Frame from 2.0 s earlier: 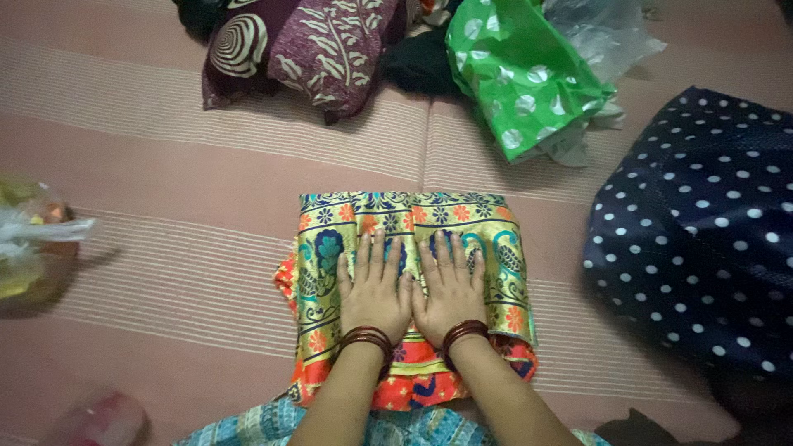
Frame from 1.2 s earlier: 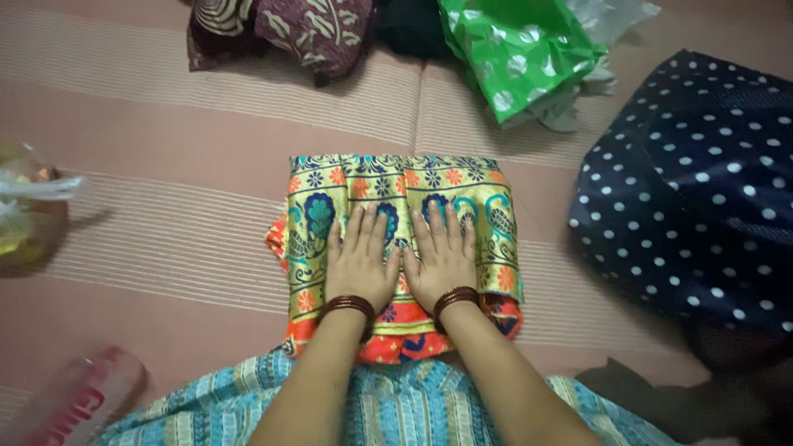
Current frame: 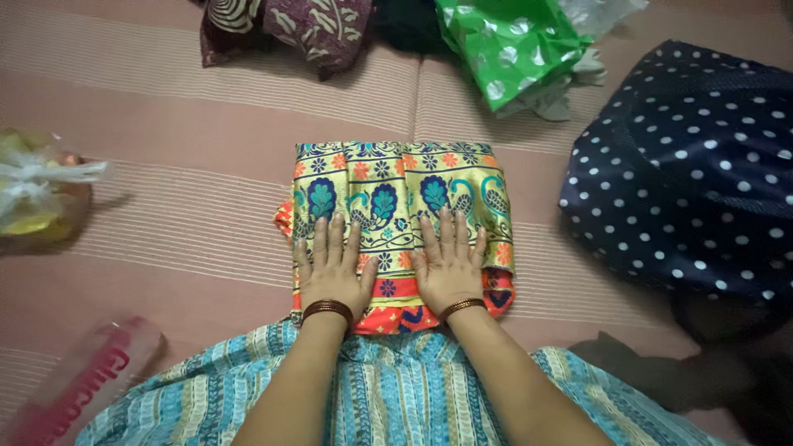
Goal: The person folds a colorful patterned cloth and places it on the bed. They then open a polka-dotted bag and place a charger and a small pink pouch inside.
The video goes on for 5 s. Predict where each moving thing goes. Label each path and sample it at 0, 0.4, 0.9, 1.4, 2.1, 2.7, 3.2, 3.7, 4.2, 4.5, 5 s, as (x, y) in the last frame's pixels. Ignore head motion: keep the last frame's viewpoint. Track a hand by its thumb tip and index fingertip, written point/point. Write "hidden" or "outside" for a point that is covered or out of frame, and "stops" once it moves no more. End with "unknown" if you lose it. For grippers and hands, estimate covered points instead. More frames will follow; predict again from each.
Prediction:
orange patterned skirt with gold peacock border: (401, 235) (401, 235) (405, 236) (408, 234) (375, 223) (326, 212) (321, 205) (267, 179) (240, 200) stops
green patchwork blouse: hidden hidden hidden hidden hidden hidden (294, 185) (352, 202) (376, 193) (376, 195) (493, 132)
red, gold and teal scarf: hidden hidden hidden hidden hidden hidden (274, 150) (467, 197) (458, 189) (454, 188) (416, 201)
left hand: (374, 257)/(355, 218) (374, 260)/(353, 222) (341, 243)/(263, 248) (343, 237)/(337, 233) (298, 174)/(270, 164) (326, 215)/(262, 192) (350, 172)/(329, 157) (335, 206)/(291, 179) (351, 193)/(337, 196) (343, 207)/(299, 191) (359, 221)/(316, 203)
right hand: (415, 252)/(425, 215) (419, 254)/(428, 216) (446, 237)/(497, 189) (460, 229)/(527, 201) (434, 244)/(449, 244) (340, 305)/(369, 322) (386, 263)/(393, 215) (575, 212)/(626, 208) (347, 282)/(377, 191) (367, 268)/(366, 193) (502, 164)/(522, 123)

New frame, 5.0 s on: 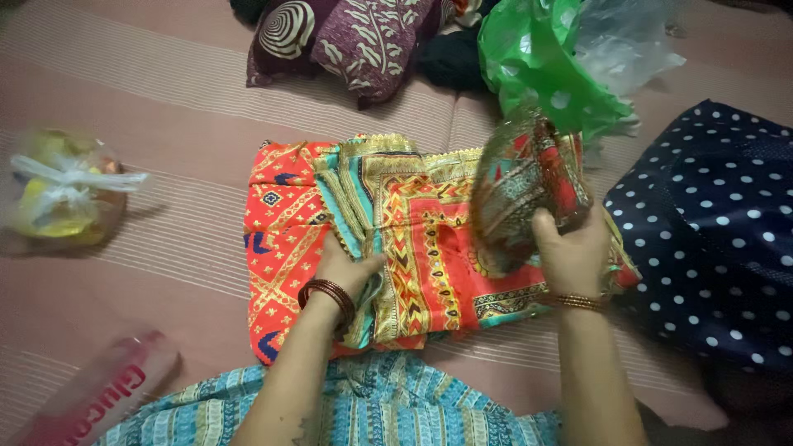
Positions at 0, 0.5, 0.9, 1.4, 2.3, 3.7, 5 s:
orange patterned skirt with gold peacock border: (287, 242) (287, 242) (287, 242) (287, 242) (287, 242) (287, 242) (329, 243)
green patchwork blouse: (527, 186) (505, 228) (510, 231) (510, 231) (522, 201) (432, 193) (209, 301)
red, gold and teal scarf: (440, 242) (427, 240) (417, 218) (428, 208) (423, 244) (89, 209) (103, 255)
left hand: (382, 258)/(339, 234) (365, 257)/(331, 234) (408, 229)/(391, 217) (382, 216)/(396, 217) (351, 238)/(322, 214) (114, 218)/(89, 215) (253, 239)/(240, 188)
right hand: (534, 217)/(556, 180) (453, 284)/(477, 236) (443, 266)/(459, 226) (426, 285)/(418, 236) (520, 239)/(545, 211) (438, 258)/(464, 207) (331, 298)/(325, 265)

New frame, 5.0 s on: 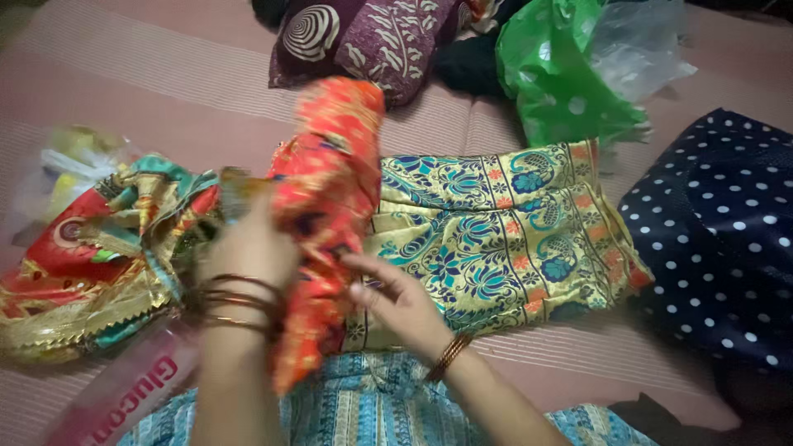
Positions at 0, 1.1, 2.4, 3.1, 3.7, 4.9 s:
orange patterned skirt with gold peacock border: (365, 242) (345, 242) (442, 232) (469, 227) (456, 228) (451, 265)
left hand: (282, 235)/(270, 186) (307, 269)/(249, 205) (371, 278)/(343, 239) (339, 246)/(294, 207) (410, 282)/(398, 245) (331, 248)/(315, 208)
right hand: (357, 296)/(350, 264) (317, 259)/(317, 251) (509, 232)/(533, 203) (626, 235)/(651, 236) (441, 264)/(455, 231) (483, 374)/(487, 318)

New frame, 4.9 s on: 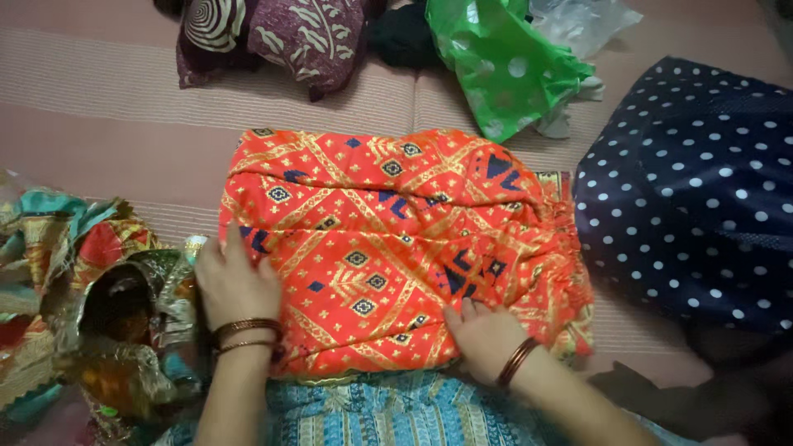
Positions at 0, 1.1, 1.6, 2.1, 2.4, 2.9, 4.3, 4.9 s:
orange patterned skirt with gold peacock border: (403, 254) (337, 250) stops
green patchwork blouse: (134, 334) (134, 334) (164, 310) (362, 261) (400, 271) (401, 251) (409, 248) (417, 224)
left hand: (265, 257)/(236, 216) (209, 301)/(89, 266) (174, 312)/(131, 310) (319, 244)/(275, 220) (369, 289)/(312, 260) (320, 244)/(344, 240) (373, 287)/(390, 267) (247, 253)/(277, 237)
right hand: (450, 361)/(448, 303) (399, 283)/(411, 242) (399, 280)/(410, 240) (451, 247)/(411, 236) (471, 257)/(449, 243) (460, 240)/(472, 215) (393, 295)/(416, 249) (521, 246)/(513, 227)

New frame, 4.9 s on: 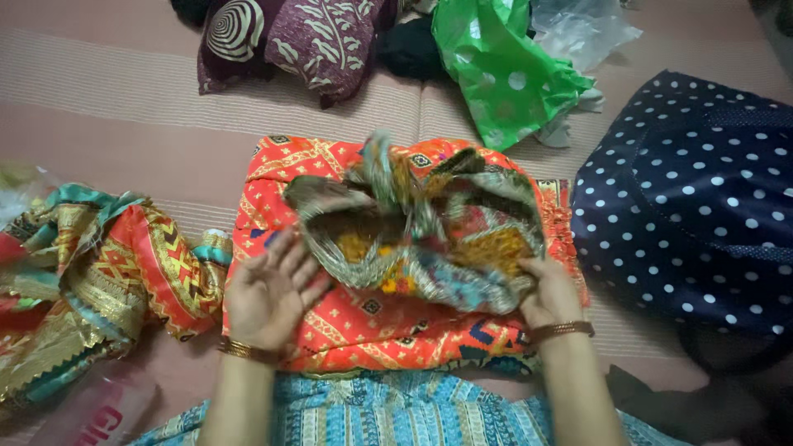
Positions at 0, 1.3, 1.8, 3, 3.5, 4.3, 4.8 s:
green patchwork blouse: (421, 229) (408, 252) (416, 240) (355, 249) (351, 258) (393, 249) (391, 249)
left hand: (258, 252)/(287, 238) (255, 187)/(255, 164) (342, 252)/(288, 217) (277, 257)/(301, 243) (328, 261)/(352, 222) (379, 305)/(396, 256) (391, 244)/(385, 207)
right hand: (522, 254)/(515, 236) (533, 186)/(538, 171) (406, 259)/(407, 223) (321, 269)/(317, 236) (384, 241)/(381, 193) (468, 313)/(462, 285) (397, 245)/(420, 203)

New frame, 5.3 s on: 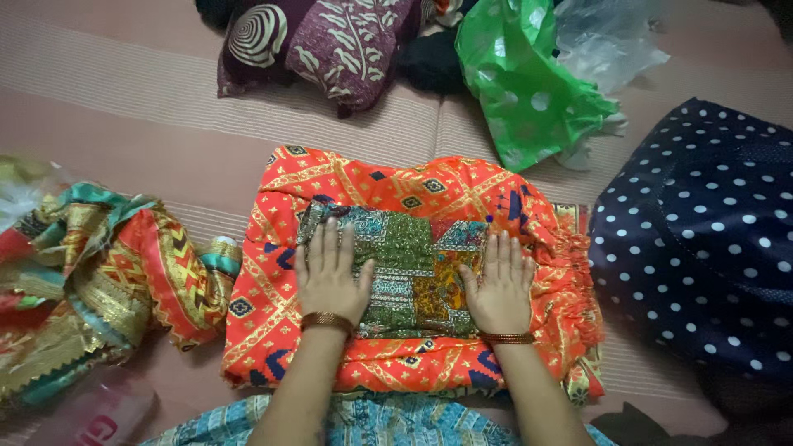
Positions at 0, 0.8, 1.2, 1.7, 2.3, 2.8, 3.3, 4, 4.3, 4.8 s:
green patchwork blouse: (403, 273) (411, 270) (461, 278) (418, 309) (420, 281) (416, 279) (571, 209) (516, 264) stops
red, gold and teal scarf: (93, 285) (93, 285) (93, 285) (93, 285) (93, 285) (93, 285) (93, 285) (93, 285) (74, 299) (242, 239)
left hand: (371, 262)/(348, 223) (389, 272)/(385, 248) (412, 268)/(439, 231) (400, 389)/(402, 359) (388, 283)/(364, 250) (384, 293)/(346, 239) (385, 298)/(356, 248) (271, 266)/(232, 242) (200, 266)/(157, 274) (273, 283)/(241, 242)
right hand: (466, 268)/(498, 235) (467, 284)/(496, 240) (491, 276)/(494, 229) (466, 359)/(452, 346) (453, 276)/(485, 255) (438, 342)/(418, 279) (593, 249)/(651, 197) (381, 291)/(398, 226) (254, 338)/(239, 270) (400, 222)/(391, 185)

